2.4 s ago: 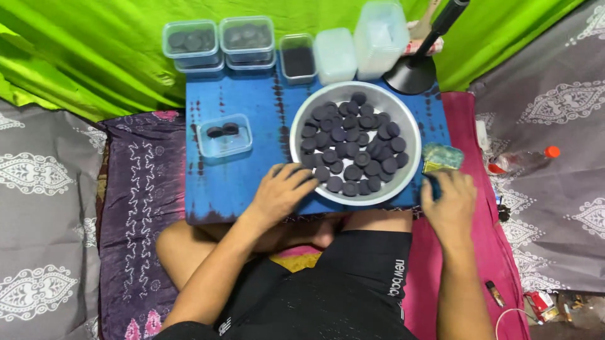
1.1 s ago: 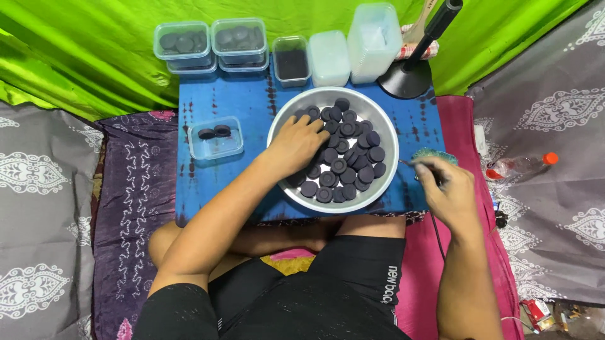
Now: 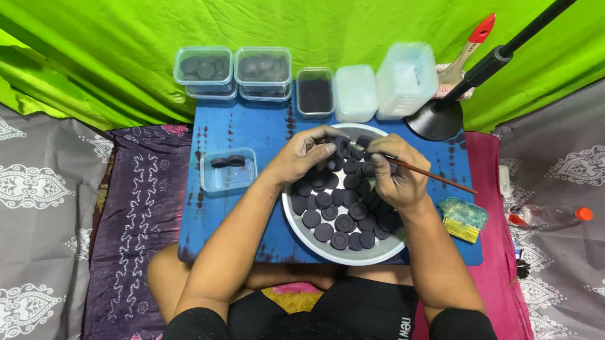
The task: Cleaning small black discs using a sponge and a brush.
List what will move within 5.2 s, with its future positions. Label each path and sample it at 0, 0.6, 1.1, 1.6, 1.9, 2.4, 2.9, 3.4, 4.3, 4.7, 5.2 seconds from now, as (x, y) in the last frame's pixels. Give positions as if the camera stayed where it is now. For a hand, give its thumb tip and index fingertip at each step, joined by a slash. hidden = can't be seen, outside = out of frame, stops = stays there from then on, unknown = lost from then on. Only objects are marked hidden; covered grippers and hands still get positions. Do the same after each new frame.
right hand: (373, 153)/(368, 152) (378, 155)/(372, 160) (376, 161)/(367, 162) (383, 156)/(373, 154) (383, 159)/(374, 160) (384, 159)/(374, 157) (384, 158)/(374, 156) (380, 158)/(372, 160) (385, 151)/(377, 153) (380, 155)/(373, 161) (380, 154)/(372, 160)

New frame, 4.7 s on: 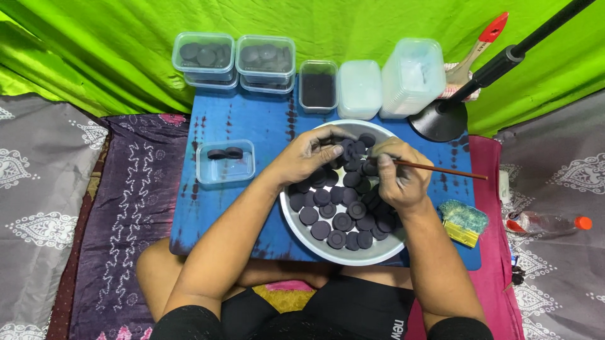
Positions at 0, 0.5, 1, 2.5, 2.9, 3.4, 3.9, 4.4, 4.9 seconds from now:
thin red-brown paintbrush: (423, 166) (423, 166) (429, 169) (424, 172) (421, 173) (425, 175) (416, 178) (421, 177) (421, 177)
right hand: (383, 153)/(376, 158) (384, 151)/(374, 157) (395, 149)/(382, 149) (393, 147)/(379, 150) (385, 152)/(373, 157) (396, 154)/(381, 153) (380, 163)/(366, 168) (386, 160)/(372, 163) (390, 160)/(375, 157)

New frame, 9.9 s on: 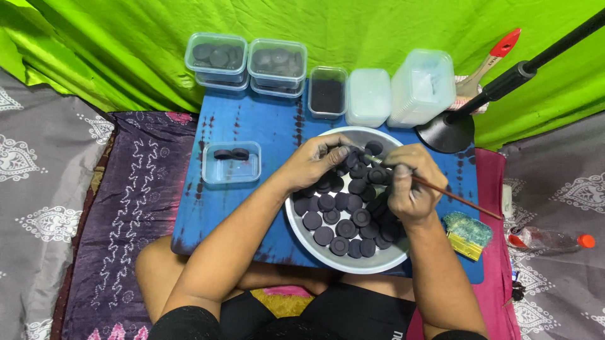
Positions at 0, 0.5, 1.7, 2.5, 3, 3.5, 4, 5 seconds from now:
thin red-brown paintbrush: (433, 186) (444, 172) (434, 223) stops
green and gold sponge: (467, 235) (467, 235) (470, 248) (464, 181) (391, 147) (397, 154) (401, 152) (384, 231)
handful of small black discs: (348, 157) (342, 153) (334, 149) (337, 136) (350, 139) (354, 149) (354, 148) (336, 235)
left hand: (349, 145)/(359, 146) (345, 143)/(354, 143) (349, 144)/(354, 139) (350, 138)/(351, 129) (365, 145)/(369, 122) (369, 163)/(372, 140) (369, 159)/(371, 137) (351, 251)/(353, 220)
right hand: (401, 163)/(385, 165) (409, 148)/(396, 146) (458, 248)/(490, 220) (474, 180)/(489, 165) (380, 152)/(393, 133) (392, 153)/(402, 145) (398, 152)/(406, 143) (375, 227)/(385, 214)

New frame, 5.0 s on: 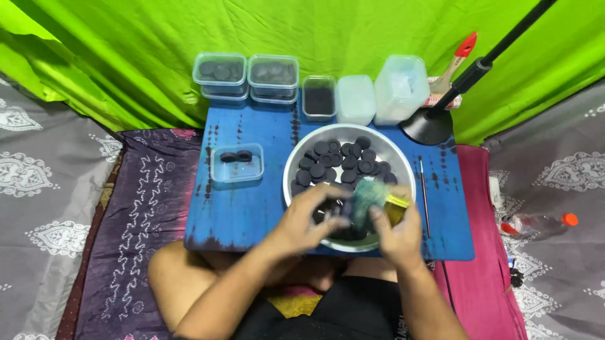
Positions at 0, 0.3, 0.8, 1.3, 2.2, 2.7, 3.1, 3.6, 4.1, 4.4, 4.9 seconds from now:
green and gold sponge: (377, 206) (341, 267) (319, 291) (326, 290) (314, 297) (326, 287) (324, 286) (313, 295) (331, 289) (321, 293) (330, 285)
handful of small black discs: (336, 210) (304, 284) (283, 289) (293, 293) (283, 284) (291, 293) (290, 294) (282, 283) (295, 294) (285, 291) (291, 299)
left hand: (349, 222)/(349, 196) (316, 288)/(313, 268) (297, 299)/(298, 273) (308, 302)/(305, 279) (292, 292)/(295, 267) (305, 307)/(303, 282) (301, 307)/(301, 282) (295, 292)/(296, 265) (307, 305)/(307, 282) (296, 299)/(299, 277) (303, 309)/(299, 288)
right hand: (370, 205)/(378, 194) (334, 272)/(339, 252) (316, 298)/(320, 286) (322, 290)/(328, 286) (311, 306)/(316, 296) (323, 293)/(326, 280) (321, 289)/(326, 283) (309, 301)/(316, 298) (327, 295)/(332, 283) (318, 301)/(322, 288) (327, 292)/(333, 283)

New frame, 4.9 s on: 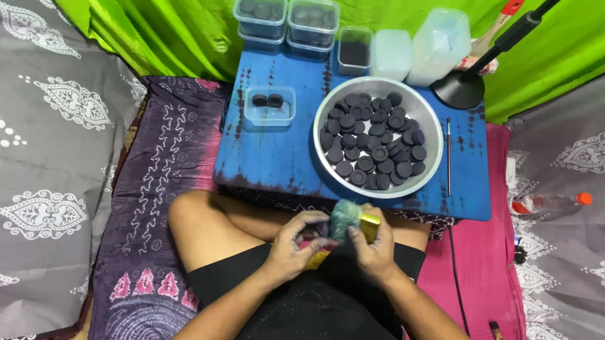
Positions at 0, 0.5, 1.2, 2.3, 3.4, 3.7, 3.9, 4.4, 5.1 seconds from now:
green and gold sponge: (354, 223) (341, 228) (348, 231) (348, 230) (356, 224) (352, 227) (344, 234) (354, 227) (356, 226)
handful of small black discs: (318, 230) (306, 224) (313, 227) (312, 225) (317, 227) (315, 226) (309, 219) (314, 228) (315, 228)
left hand: (328, 240)/(326, 221) (316, 227)/(320, 217) (321, 231)/(320, 219) (320, 230)/(319, 217) (323, 232)/(321, 222) (322, 231)/(322, 219) (317, 224)/(318, 208) (322, 234)/(323, 220) (326, 235)/(325, 221)
right hand: (352, 227)/(357, 222) (338, 235)/(341, 223) (346, 234)/(351, 226) (348, 234)/(351, 224) (356, 226)/(358, 221) (352, 232)/(357, 223) (341, 238)/(342, 232) (353, 231)/(357, 224) (355, 228)/(359, 224)

